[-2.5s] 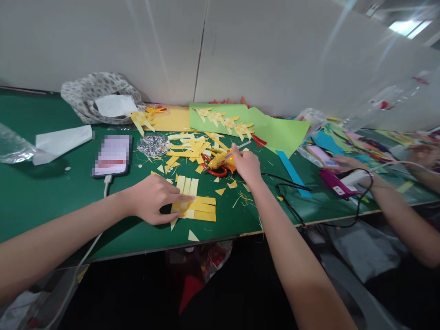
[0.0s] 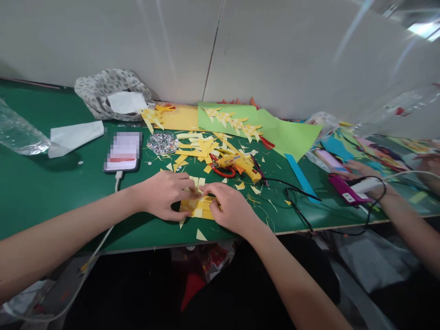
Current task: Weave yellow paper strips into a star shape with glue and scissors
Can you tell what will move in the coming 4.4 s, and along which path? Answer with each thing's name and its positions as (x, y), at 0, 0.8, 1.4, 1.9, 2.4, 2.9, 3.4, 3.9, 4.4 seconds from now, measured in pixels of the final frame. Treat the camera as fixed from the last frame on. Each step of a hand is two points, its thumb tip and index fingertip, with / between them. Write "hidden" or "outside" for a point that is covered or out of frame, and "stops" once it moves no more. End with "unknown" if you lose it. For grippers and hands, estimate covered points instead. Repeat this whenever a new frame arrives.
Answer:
woven yellow paper piece: (197, 202) (196, 203) (196, 203) (200, 200) (207, 203) stops
yellow hot glue gun: (240, 162) (240, 162) (240, 162) (240, 162) (236, 162) (227, 162) (216, 170) stops
left hand: (189, 211)/(199, 198) (187, 196)/(193, 178) (188, 200)/(192, 189) (189, 197)/(200, 191) (189, 200)/(202, 198) (189, 204)/(202, 206) (185, 203)/(206, 208) stops
right hand: (216, 201)/(203, 195) (215, 200)/(207, 203) (213, 202)/(204, 205) (215, 202)/(206, 202) (237, 169)/(246, 161) (231, 172)/(238, 157) (224, 176)/(223, 164) stops

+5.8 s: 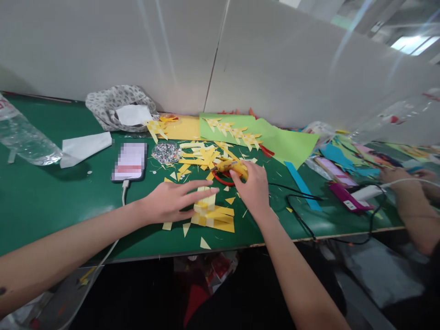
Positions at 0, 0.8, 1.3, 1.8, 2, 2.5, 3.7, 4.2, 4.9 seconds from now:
woven yellow paper piece: (211, 211) (204, 207) (203, 207) (204, 207) (204, 207) (203, 206) (205, 207) (209, 191) (215, 185)
left hand: (192, 205)/(213, 189) (195, 202)/(200, 165) (197, 203)/(199, 177) (198, 205)/(194, 204) (197, 205)/(197, 205) (197, 206)/(197, 206) (193, 204)/(198, 202) (186, 201)/(204, 191) (194, 191)/(197, 189)
right hand: (235, 172)/(240, 162) (206, 216)/(201, 214) (206, 211)/(203, 213) (211, 211)/(207, 211) (210, 210)/(206, 209) (208, 209)/(204, 207) (196, 231)/(207, 216) (210, 207)/(208, 212) (230, 185)/(226, 181)

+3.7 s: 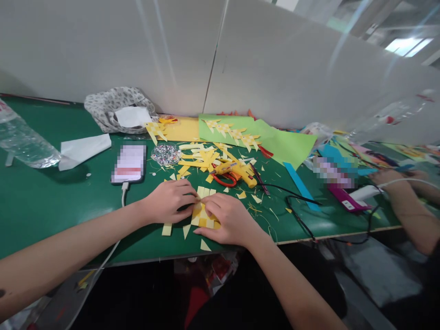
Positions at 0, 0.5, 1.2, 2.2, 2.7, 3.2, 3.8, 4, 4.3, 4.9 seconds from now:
woven yellow paper piece: (205, 209) (209, 192) (214, 187) (247, 164) (200, 188) (201, 188) (216, 177) (201, 185) (200, 185) (240, 165)
left hand: (192, 206)/(198, 204) (186, 203)/(203, 192) (193, 193)/(197, 191) (189, 183)/(198, 174) (197, 188)/(193, 190) (195, 185)/(192, 187) (192, 182)/(194, 184) (195, 184)/(191, 188) (193, 183)/(192, 187) (193, 183)/(189, 193)
right hand: (196, 232)/(207, 218) (210, 208)/(207, 213) (230, 186)/(226, 182) (253, 171)/(256, 168) (208, 191)/(211, 187) (210, 191)/(213, 186) (222, 182)/(224, 177) (209, 191)/(214, 186) (206, 194)/(210, 188) (241, 175)/(245, 171)

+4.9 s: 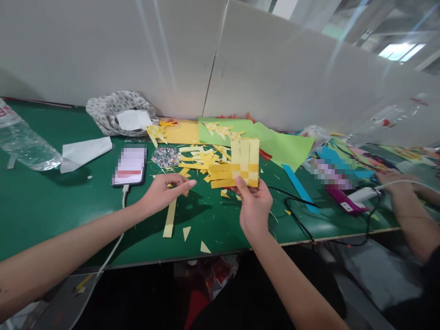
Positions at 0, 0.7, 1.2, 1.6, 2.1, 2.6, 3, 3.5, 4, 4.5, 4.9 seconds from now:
woven yellow paper piece: (239, 168) (245, 166) (273, 160) (201, 182) (202, 184) (206, 183) (199, 192) (194, 193) (196, 201) (195, 205) (195, 207)
left hand: (193, 185)/(189, 195) (195, 196)/(198, 196) (193, 190)/(187, 187) (187, 188)/(192, 169) (187, 177)/(187, 179) (197, 193)/(195, 174) (196, 190)/(193, 169) (186, 173)/(186, 167) (181, 169)/(177, 163) (194, 191)/(195, 178) (196, 199)/(195, 187)
right hand: (239, 177)/(243, 173) (242, 175)/(246, 170) (264, 172)/(271, 172) (219, 198)/(216, 182) (216, 191)/(225, 172) (213, 192)/(222, 177) (201, 202)/(205, 187) (208, 199)/(214, 188) (208, 200)/(214, 190) (200, 200)/(202, 187) (202, 199)/(203, 202)

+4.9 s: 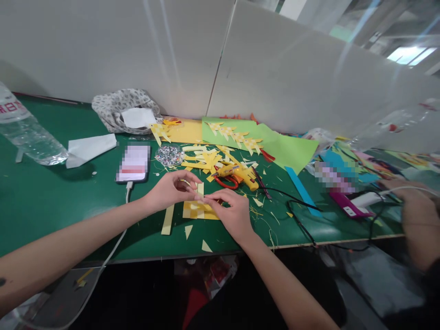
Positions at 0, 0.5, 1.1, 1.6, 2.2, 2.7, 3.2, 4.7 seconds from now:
yellow hot glue gun: (238, 172) (238, 172) (238, 172) (238, 172) (238, 172) (235, 172) (245, 164) (225, 181)
left hand: (200, 198)/(199, 186) (191, 180)/(192, 173) (199, 202)/(201, 196) (201, 212)/(200, 199) (199, 210)/(198, 198) (204, 210)/(199, 198) (202, 209)/(200, 194) (193, 204)/(195, 200)
right hand: (206, 198)/(206, 201) (227, 189)/(237, 198) (216, 205)/(222, 204) (213, 202)/(217, 201) (209, 196)/(200, 186) (235, 181)/(247, 170) (243, 175)/(253, 164) (234, 189)/(233, 178)

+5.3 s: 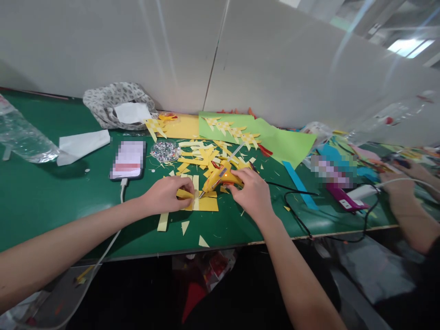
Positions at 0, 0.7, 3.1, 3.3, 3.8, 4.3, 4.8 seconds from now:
woven yellow paper piece: (199, 198) (198, 198) (198, 196) (197, 197) (193, 193) (193, 185) (195, 179)
yellow hot glue gun: (220, 177) (222, 178) (234, 169) stops
left hand: (189, 199)/(191, 195) (189, 200)/(191, 195) (197, 205)/(192, 194) (194, 196)/(190, 190) (188, 181)/(186, 168) (195, 189)/(194, 182) (196, 187)/(196, 176)

